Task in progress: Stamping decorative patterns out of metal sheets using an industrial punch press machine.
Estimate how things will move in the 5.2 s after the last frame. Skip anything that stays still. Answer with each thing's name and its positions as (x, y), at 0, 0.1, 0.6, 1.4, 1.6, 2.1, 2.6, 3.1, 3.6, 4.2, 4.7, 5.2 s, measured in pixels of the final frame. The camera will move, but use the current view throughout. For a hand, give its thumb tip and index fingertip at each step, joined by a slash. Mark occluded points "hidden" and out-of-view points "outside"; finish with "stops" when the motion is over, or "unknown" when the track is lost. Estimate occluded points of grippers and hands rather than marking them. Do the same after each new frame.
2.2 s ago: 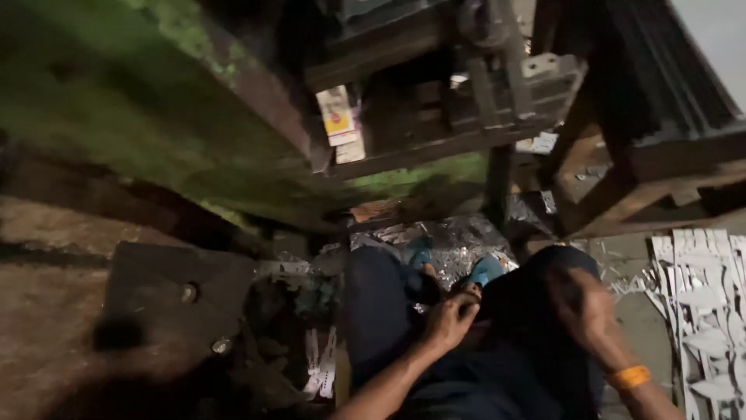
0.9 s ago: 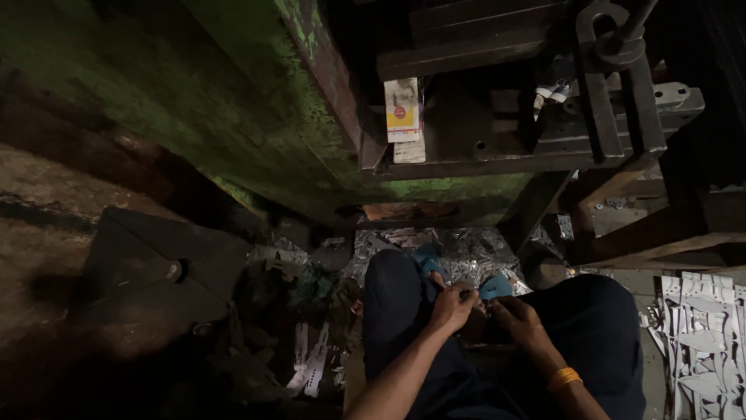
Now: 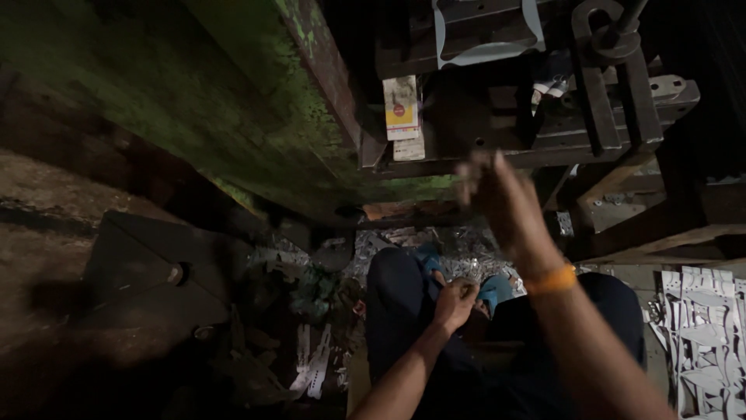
punched metal strip with leaf-shaped crossbars: (487, 35) (487, 35) (487, 35) (487, 35) (487, 35) (487, 35) (487, 35) (487, 35) (487, 35) (498, 134) (501, 142) (502, 145)
right hand: (498, 157)/(473, 161) (504, 95)/(473, 110) (499, 55)/(478, 71) (498, 297)/(491, 297) (493, 295)/(486, 294) (493, 293)/(483, 290) (491, 294)/(487, 295) (490, 294)/(486, 293) (487, 246)/(492, 234) (524, 205)/(492, 200) (518, 225)/(490, 217) (520, 226)/(490, 222)

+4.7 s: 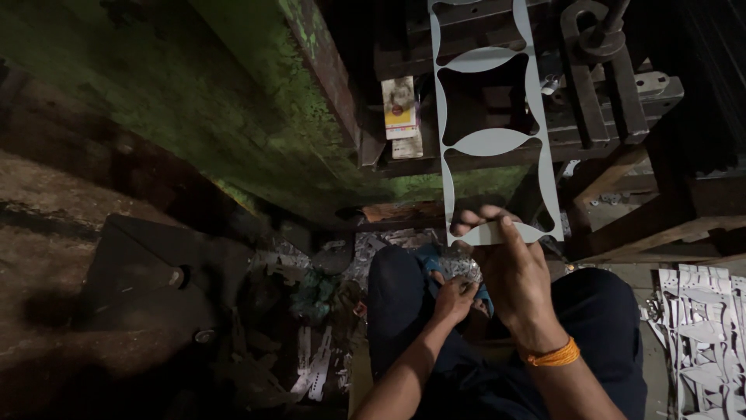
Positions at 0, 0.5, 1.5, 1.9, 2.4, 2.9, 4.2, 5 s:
punched metal strip with leaf-shaped crossbars: (492, 138) (492, 140) (495, 120) (500, 145) (495, 162) (495, 162) (499, 165) (505, 150)
left hand: (477, 281)/(479, 279) (478, 285)/(477, 282) (478, 285)/(474, 281) (481, 282)/(476, 279) (477, 286)/(472, 281) (478, 282)/(474, 279) (478, 284)/(473, 282) (441, 105)/(462, 100)
right hand: (510, 221)/(483, 214) (512, 222)/(484, 218) (523, 200)/(495, 197) (538, 252)/(501, 243) (512, 321)/(490, 317) (515, 331)/(493, 321) (522, 329)/(497, 321) (531, 330)/(506, 319)

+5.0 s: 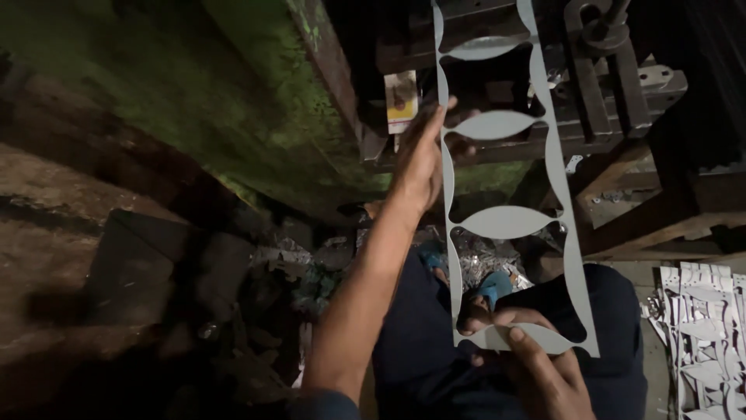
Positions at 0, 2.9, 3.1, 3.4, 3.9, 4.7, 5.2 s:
punched metal strip with leaf-shaped crossbars: (499, 152) hidden outside outside outside hidden hidden
left hand: (435, 108)/(457, 102) (626, 323)/(625, 321) (624, 322)/(625, 318) (599, 314)/(598, 309) (590, 303)/(590, 297) (472, 281)/(467, 280) (473, 276)/(471, 275)

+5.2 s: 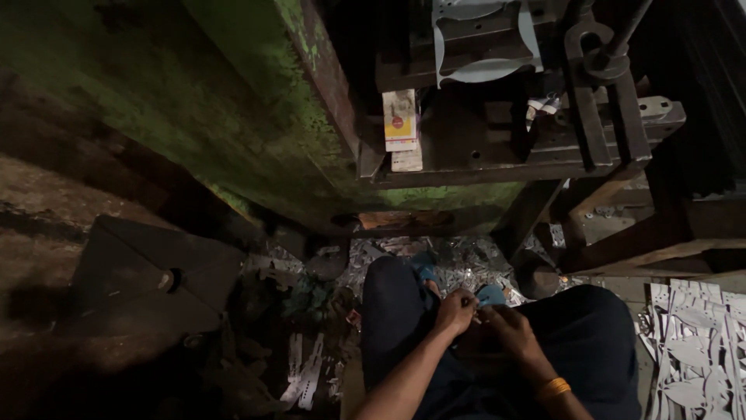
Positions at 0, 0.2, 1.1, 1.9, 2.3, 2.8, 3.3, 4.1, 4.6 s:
punched metal strip with leaf-shaped crossbars: (485, 47) (485, 47) (485, 47) (485, 47) (485, 47) (481, 74) (485, 77) (495, 71) (492, 154)
left hand: (479, 301)/(476, 299) (478, 300)/(477, 299) (470, 295)/(469, 302) (462, 299)/(463, 290) (459, 288)/(470, 288) (471, 289)/(471, 287) stops
right hand: (489, 310)/(483, 307) (492, 291)/(483, 288) (482, 311)/(479, 306) (487, 291)/(483, 291) (523, 201)/(490, 176) (507, 148)/(478, 162) (503, 154)/(480, 163) (516, 127)/(501, 137) (508, 254)/(487, 255)

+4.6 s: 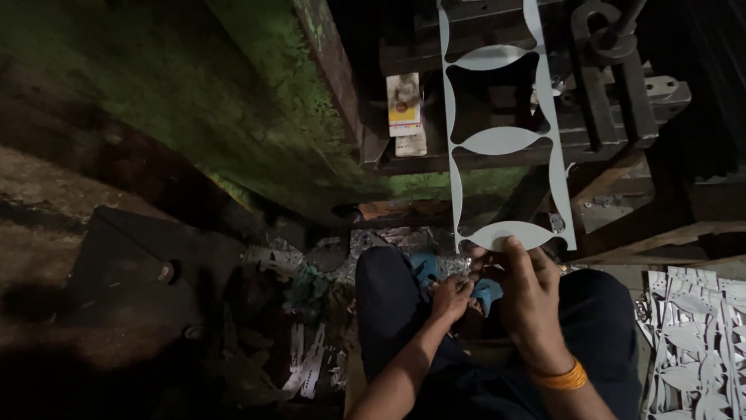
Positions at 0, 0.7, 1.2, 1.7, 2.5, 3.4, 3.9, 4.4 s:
punched metal strip with leaf-shaped crossbars: (500, 138) (505, 136) (506, 136) (500, 136) (530, 82) (499, 164) (501, 166) (504, 153)
left hand: (473, 282)/(469, 279) (474, 278)/(469, 275) (473, 281)/(468, 279) (460, 254)/(464, 258) (462, 117)/(470, 126) (458, 258)/(466, 264) (461, 262)/(467, 270) (446, 142)/(450, 148)
right hand: (512, 240)/(490, 242) (516, 238)/(490, 239) (519, 238)/(490, 240) (514, 239)/(487, 243) (546, 211)/(512, 209) (510, 364)/(517, 335) (509, 355)/(521, 328) (525, 353)/(530, 327)

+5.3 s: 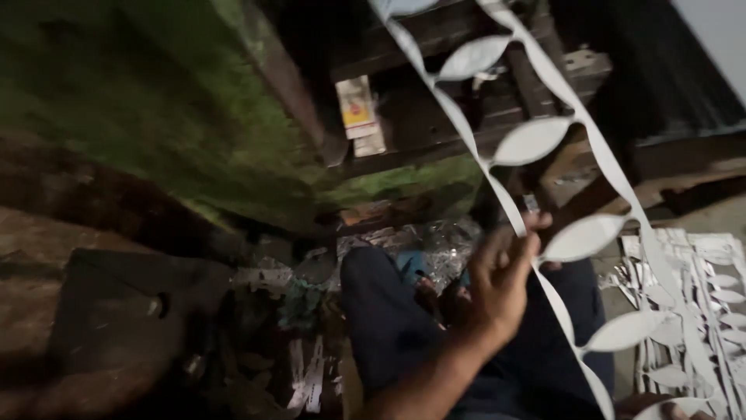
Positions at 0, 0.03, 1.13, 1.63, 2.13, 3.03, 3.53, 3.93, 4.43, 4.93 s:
punched metal strip with leaf-shaped crossbars: (554, 187) (568, 199) outside outside outside (716, 315) (716, 315) hidden hidden hidden
left hand: (532, 238)/(537, 215) (549, 252)/(552, 229) outside outside (713, 363)/(699, 364) (574, 290)/(573, 289) (520, 271)/(519, 267) (443, 278)/(439, 274) (419, 280)/(414, 278) (421, 279)/(416, 277)

